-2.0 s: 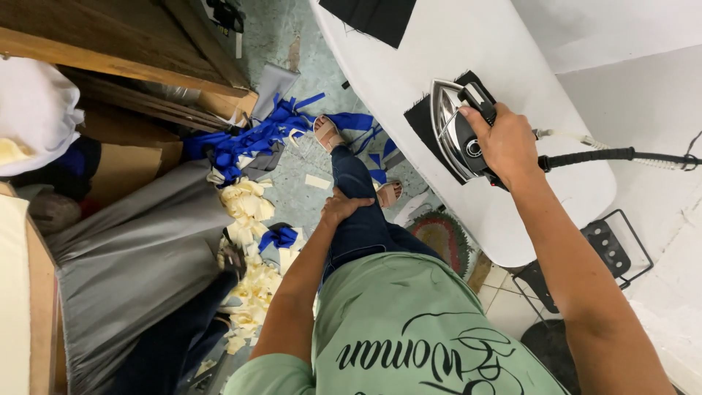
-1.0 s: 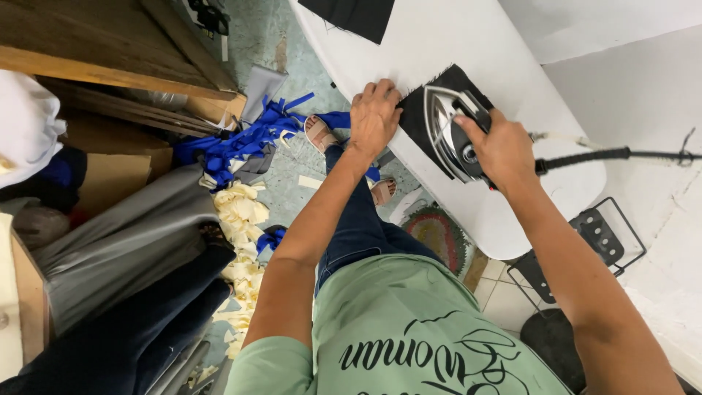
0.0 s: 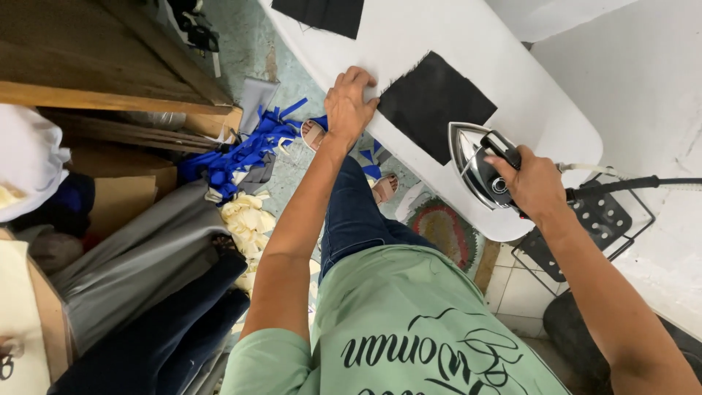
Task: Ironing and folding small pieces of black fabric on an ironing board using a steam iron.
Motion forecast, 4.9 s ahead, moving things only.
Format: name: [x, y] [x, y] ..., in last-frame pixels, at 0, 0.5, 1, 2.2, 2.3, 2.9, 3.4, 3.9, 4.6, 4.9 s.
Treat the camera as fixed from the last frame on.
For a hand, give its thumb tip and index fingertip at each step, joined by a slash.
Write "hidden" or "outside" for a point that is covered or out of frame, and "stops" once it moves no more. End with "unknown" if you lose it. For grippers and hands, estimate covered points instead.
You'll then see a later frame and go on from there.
steam iron with black handle: [484, 165] [438, 115] [424, 92] [407, 74] [409, 71] [492, 192] [506, 190] [503, 189] [469, 129] [460, 103]
small black fabric piece: [435, 106] [435, 106] [435, 106] [435, 106] [435, 106] [433, 112] [521, 57] [453, 73] [445, 73] [445, 73]
left hand: [375, 100]/[372, 86] [349, 95]/[362, 71] [301, 218]/[297, 210] [263, 24]/[268, 4] outside [454, 83]/[468, 62] [506, 53]/[506, 52] [426, 109]/[439, 93] [406, 66]/[414, 18] [410, 69]/[424, 29]
right hand: [488, 158]/[515, 163] [435, 100]/[464, 117] [412, 62]/[433, 77] [384, 53]/[413, 75] [388, 48]/[414, 73] [514, 172]/[509, 198] [537, 173]/[524, 213] [534, 178]/[513, 208] [474, 128]/[486, 153] [465, 94]/[479, 124]

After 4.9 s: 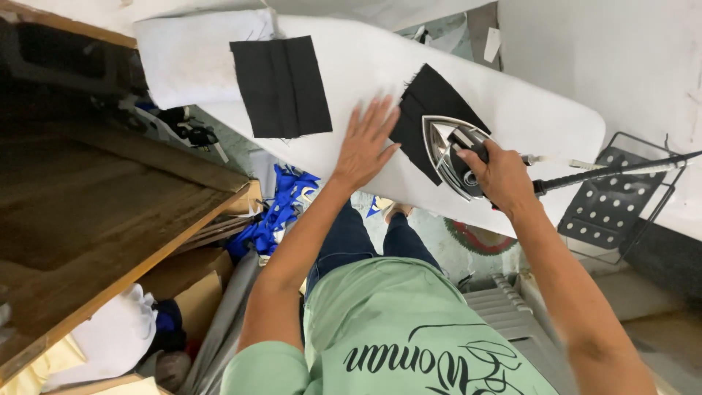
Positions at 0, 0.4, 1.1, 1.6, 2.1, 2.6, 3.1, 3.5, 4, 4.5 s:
steam iron with black handle: [457, 156] [454, 153] [443, 143] [440, 142] [443, 148] [453, 158] [457, 154] [459, 157] [461, 165] [417, 114]
left hand: [401, 142]/[399, 109] [387, 111]/[389, 85] [245, 199]/[231, 190] [290, 175]/[290, 158] [278, 69]/[285, 47] [271, 80]/[250, 41] [268, 89]/[251, 44] [267, 86]/[250, 42] [266, 88]/[250, 43] [266, 81]/[249, 38]
right hand: [459, 152]/[483, 165] [453, 150]/[480, 165] [447, 126]/[468, 147] [446, 124]/[466, 146] [449, 134]/[470, 158] [464, 148]/[481, 163] [466, 134]/[486, 165] [465, 135]/[481, 164] [458, 150]/[475, 169] [403, 80]/[431, 106]

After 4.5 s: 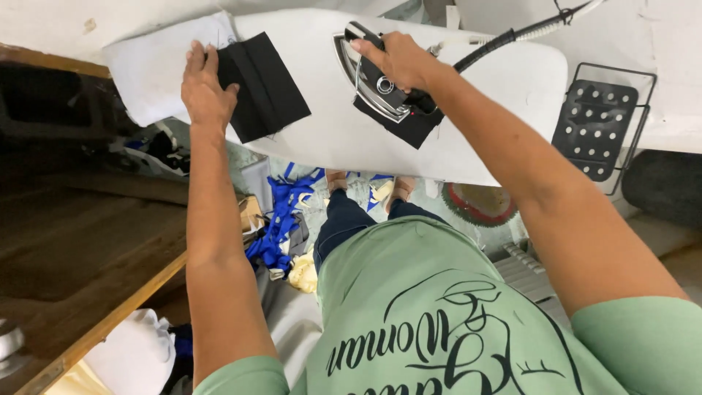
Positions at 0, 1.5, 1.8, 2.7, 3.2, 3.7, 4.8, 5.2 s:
steam iron with black handle: [375, 75] [453, 141] [496, 165] [600, 146] [595, 143] [599, 137] [607, 150] [607, 150]
small black fabric piece: [404, 113] [404, 113] [401, 89] [356, 109] [295, 105] [300, 103] outside outside
small black fabric piece: [259, 87] [259, 87] [259, 87] [259, 87] [245, 72] [256, 63] outside outside
left hand: [235, 84]/[209, 45] [279, 64]/[267, 31] [363, 57]/[352, 35] [306, 108]/[295, 105] [232, 92]/[222, 89] [242, 89]/[231, 84] outside outside
right hand: [353, 43]/[387, 65] [456, 126]/[472, 143] [513, 141]/[523, 169] [653, 118]/[634, 144] [593, 185]/[654, 150] [586, 178]/[662, 149] outside outside

